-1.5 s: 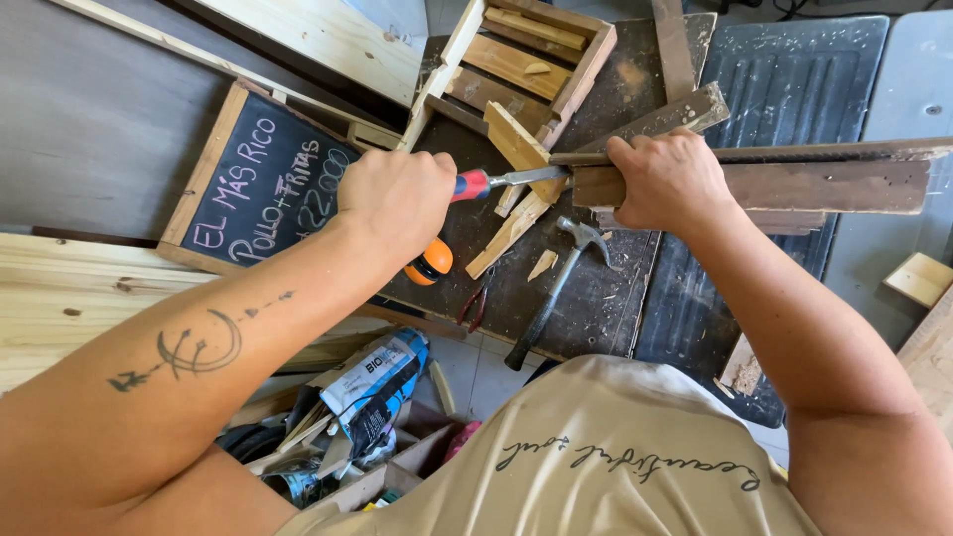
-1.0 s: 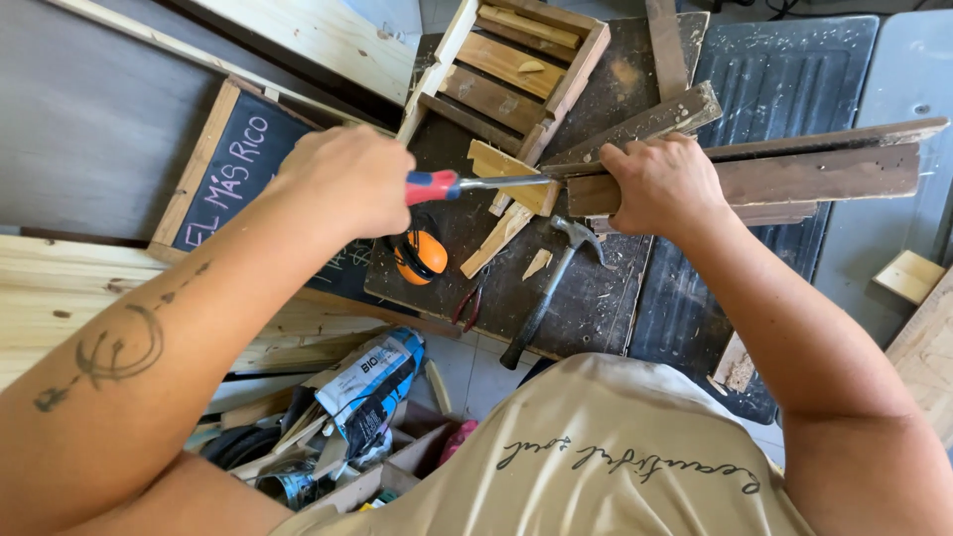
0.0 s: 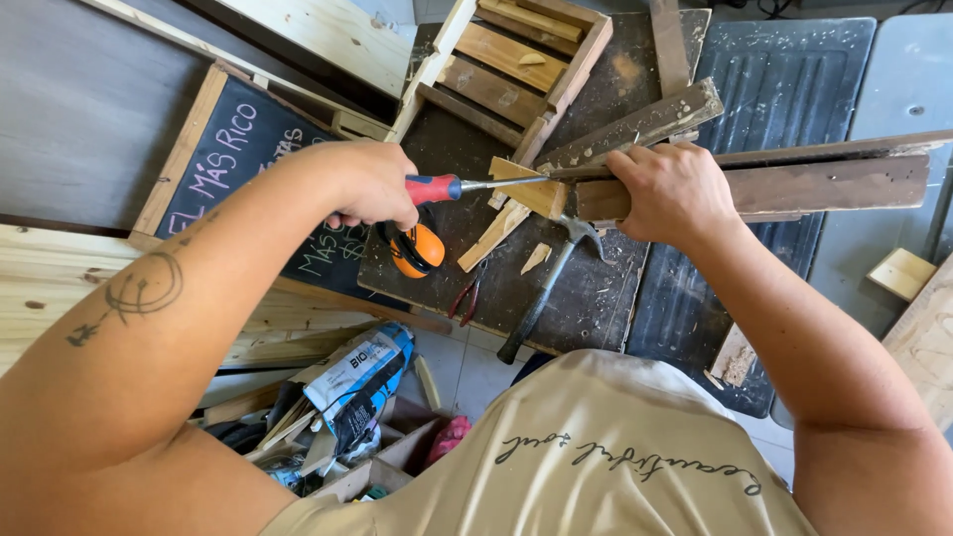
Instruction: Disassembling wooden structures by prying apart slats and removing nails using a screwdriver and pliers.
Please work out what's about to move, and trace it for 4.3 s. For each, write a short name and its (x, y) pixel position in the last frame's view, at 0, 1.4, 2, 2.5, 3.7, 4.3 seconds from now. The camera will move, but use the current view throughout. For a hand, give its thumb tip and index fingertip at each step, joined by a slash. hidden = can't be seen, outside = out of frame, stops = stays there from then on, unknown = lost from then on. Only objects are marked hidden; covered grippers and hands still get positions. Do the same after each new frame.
chisel with red and blue handle: (456, 186) (530, 258) (520, 254) stops
wooden panel with dark brown rails: (752, 182) (751, 190) (685, 257) (692, 258) (685, 260) (700, 256)
yellow pine slat with notched end: (527, 189) (556, 141) (544, 256) (550, 282) (532, 291) (533, 295)
left hand: (396, 226)/(397, 207) (524, 278)/(504, 269) (559, 268)/(550, 252) (570, 290)/(554, 277) (556, 299)/(532, 293) (544, 303)/(520, 306)
right hand: (634, 215)/(624, 175) (653, 172)/(666, 156) (628, 332)/(620, 301) (621, 338)/(620, 317) (594, 331)/(601, 293) (599, 334)/(590, 293)

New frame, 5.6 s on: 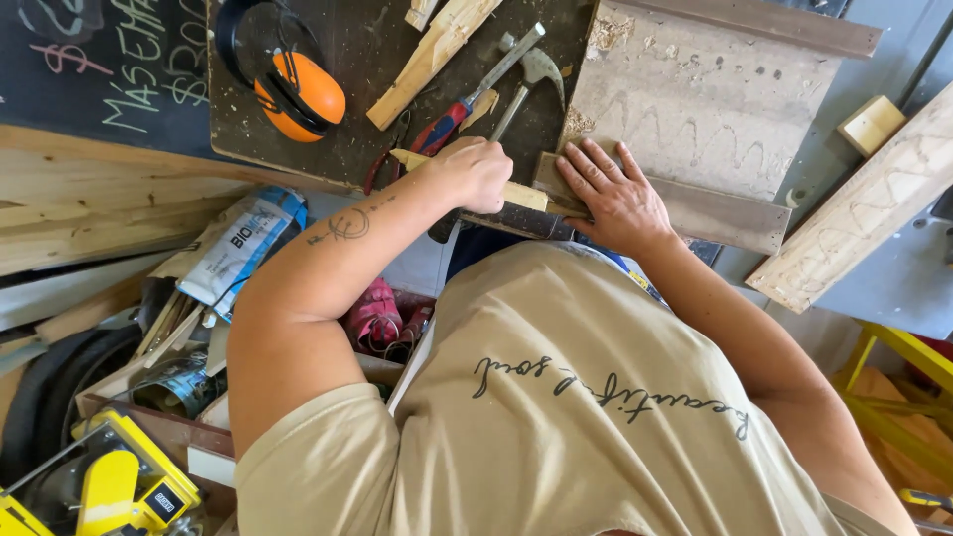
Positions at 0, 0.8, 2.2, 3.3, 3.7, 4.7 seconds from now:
wooden panel with dark brown rails: (700, 119) (696, 110) (699, 109) (717, 96) (718, 96) (713, 87)
yellow pine slat with notched end: (469, 179) (460, 173) (453, 182) (456, 212) (460, 228) (465, 235)
left hand: (487, 195)/(484, 193) (481, 189)/(486, 174) (474, 199)/(476, 174) (512, 239)/(465, 206) (521, 243)/(470, 216) (505, 233)/(459, 238)
right hand: (569, 229)/(556, 161) (567, 234)/(563, 163) (550, 211)/(530, 145) (584, 221)/(574, 152) (588, 220)/(578, 151) (588, 211)/(580, 146)

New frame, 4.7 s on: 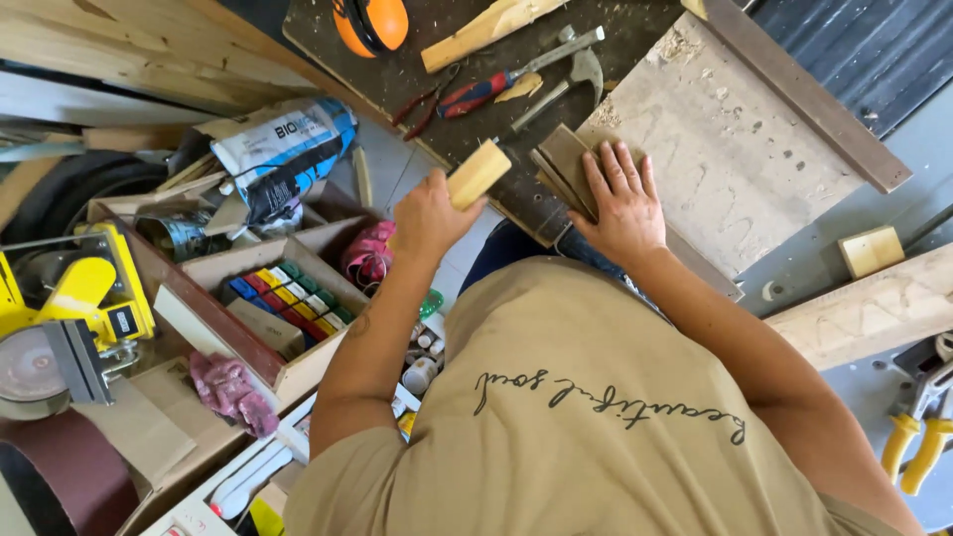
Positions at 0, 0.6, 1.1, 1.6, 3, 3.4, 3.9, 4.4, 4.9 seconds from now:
wooden panel with dark brown rails: (722, 149) (710, 163) (698, 154) (699, 163) (780, 151) (749, 156) (710, 202) (695, 210) (706, 232)
yellow pine slat with notched end: (454, 194) outside outside outside stops
left hand: (488, 205)/(446, 193) (480, 6)/outside (490, 12)/outside (542, 186)/(542, 152) (657, 35)/(673, 13) (632, 30)/outside (618, 56)/(598, 37) (596, 78)/(589, 50) (557, 60)/(564, 88)
right hand: (569, 218)/(583, 154) (568, 207)/(565, 193) (567, 223)/(582, 198) (665, 312)/(733, 300) (928, 246)/outside (793, 253)/(914, 217) (747, 281)/(852, 257) (720, 294)/(839, 273) (771, 353)/(912, 331)

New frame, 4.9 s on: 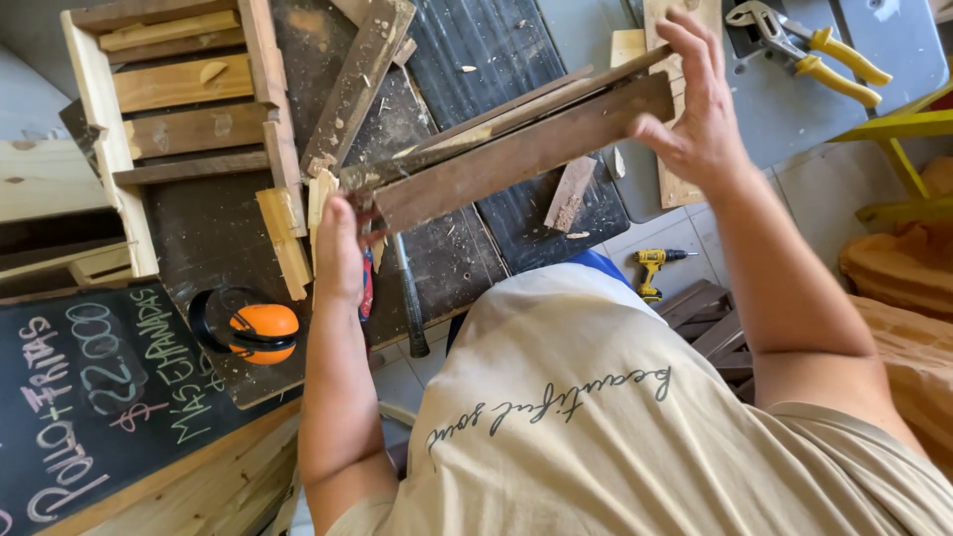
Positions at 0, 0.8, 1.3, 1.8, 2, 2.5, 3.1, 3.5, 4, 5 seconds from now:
wooden panel with dark brown rails: (514, 146) (526, 184) (457, 151) (531, 128) (547, 127) (527, 128) (508, 119) (506, 119) (505, 123) (515, 121)
small brown wood block: (570, 194) (570, 194) (570, 194) (570, 194) (570, 194) (570, 194) (570, 194) (575, 198) (607, 193) (607, 193)
left hand: (338, 199)/(373, 205) (448, 224)/(430, 224) (387, 252)/(376, 224) (459, 204)/(447, 183) (472, 188)/(456, 180) (401, 190)/(440, 192) (429, 185)/(423, 185) (426, 188)/(422, 188) (415, 183)/(415, 185) (440, 213)/(439, 205)
right hand: (633, 133)/(658, 27) (674, 194)/(683, 152) (618, 166)/(620, 121) (670, 144)/(678, 114) (688, 139)/(695, 112) (668, 126)/(676, 96) (656, 169)/(648, 175) (575, 232)/(561, 210) (631, 176)/(637, 165) (628, 161)/(635, 158)

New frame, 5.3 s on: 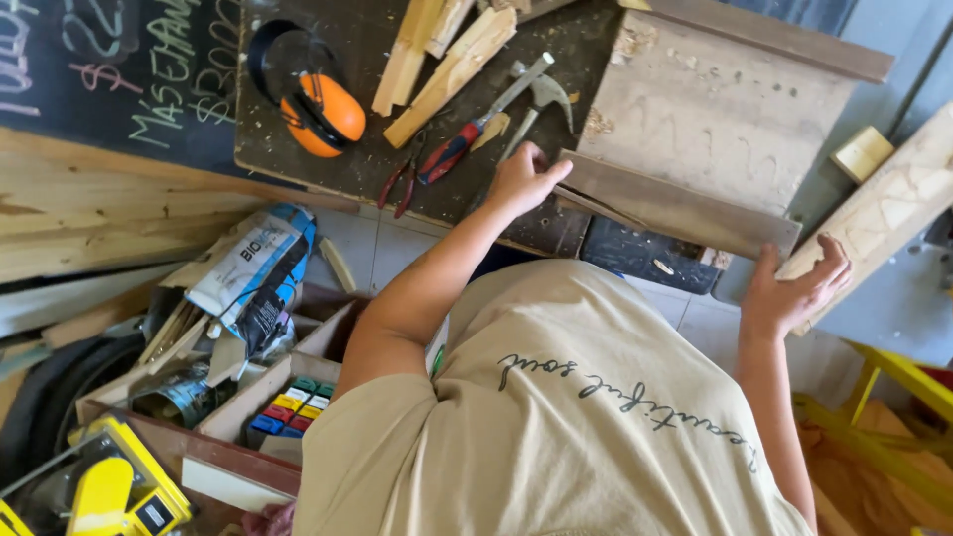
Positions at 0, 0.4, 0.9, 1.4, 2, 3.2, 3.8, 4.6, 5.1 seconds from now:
yellow pine slat with notched end: (407, 54) (407, 54) (407, 54) (407, 54) (432, 19) outside outside stops
splintered pale pine slat: (451, 77) (451, 77) (468, 65) (414, 5) (407, 18) outside outside stops
left hand: (570, 164)/(544, 168) (548, 186)/(542, 199) (460, 103)/(436, 68) (400, 71)/(372, 45) (433, 45)/(405, 23) (636, 87)/(625, 65) (643, 90)/(638, 79) (498, 237)/(493, 230) (484, 156)/(491, 131)
right hand: (776, 246)/(821, 239) (618, 238)/(629, 216) (626, 228)/(630, 215) (613, 224)/(617, 213) (634, 210)/(646, 195) outside outside (699, 200)/(707, 190) (621, 231)/(629, 220)

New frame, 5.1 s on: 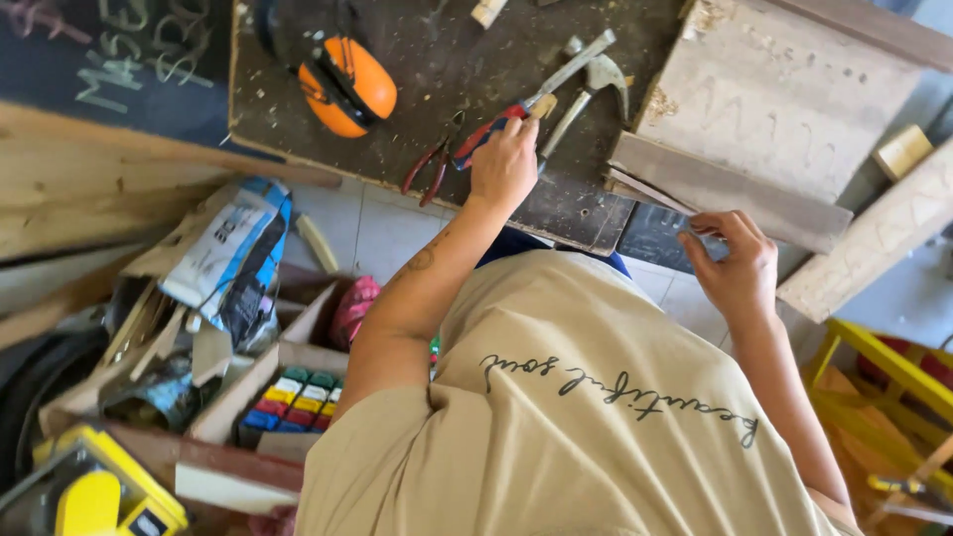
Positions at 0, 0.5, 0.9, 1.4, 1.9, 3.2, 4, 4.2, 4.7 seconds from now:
small pale wood chip: (542, 107) (542, 103) (569, 114) (608, 130) outside hidden hidden hidden hidden
wide pale plank with glue marks: (882, 231) (882, 231) (882, 231) (882, 231) (882, 231) (898, 215) (842, 162) (800, 147) (789, 123)
small red-handled pliers: (433, 162) (433, 162) (433, 162) (433, 162) (433, 162) (433, 162) (415, 172) (420, 172) (427, 162)
left hand: (524, 144)/(533, 118) (531, 110)/(530, 106) (523, 126)/(525, 119) (597, 143)/(595, 138) (811, 116)/(801, 107) (685, 239)/(712, 187) (475, 147)/(459, 122) (497, 147)/(479, 130) (437, 174)/(414, 161)
right hand: (684, 233)/(695, 222) (699, 274)/(710, 261) (689, 263)/(695, 263) (863, 220)/(870, 221) outside (833, 242)/(922, 237) (886, 170)/(889, 136) (822, 131)/(813, 104) (782, 111)/(792, 78)

